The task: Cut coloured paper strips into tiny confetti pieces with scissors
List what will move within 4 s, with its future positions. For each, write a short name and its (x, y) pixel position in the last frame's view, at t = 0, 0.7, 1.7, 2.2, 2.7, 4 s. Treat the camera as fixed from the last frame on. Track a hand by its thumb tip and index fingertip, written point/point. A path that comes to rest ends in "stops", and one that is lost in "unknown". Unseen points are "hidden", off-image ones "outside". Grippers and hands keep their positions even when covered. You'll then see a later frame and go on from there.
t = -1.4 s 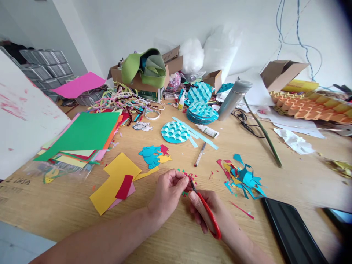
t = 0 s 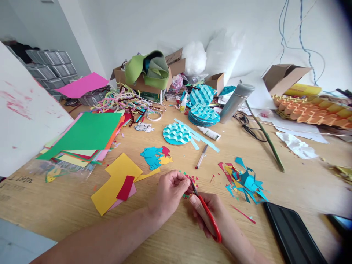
red-handled scissors: (204, 208) (204, 203) (217, 196) (242, 186) (229, 185) (207, 171)
small red paper piece: (190, 186) (184, 179) (197, 190) hidden hidden hidden
left hand: (193, 179)/(191, 184) (184, 173)/(183, 178) (198, 186)/(195, 193) (198, 184)/(195, 184) (188, 174)/(186, 172) (178, 164)/(179, 163)
right hand: (183, 197)/(195, 216) (194, 186)/(198, 217) (195, 186)/(199, 196) (220, 177)/(224, 187) (224, 181)/(219, 179) (207, 178)/(201, 173)

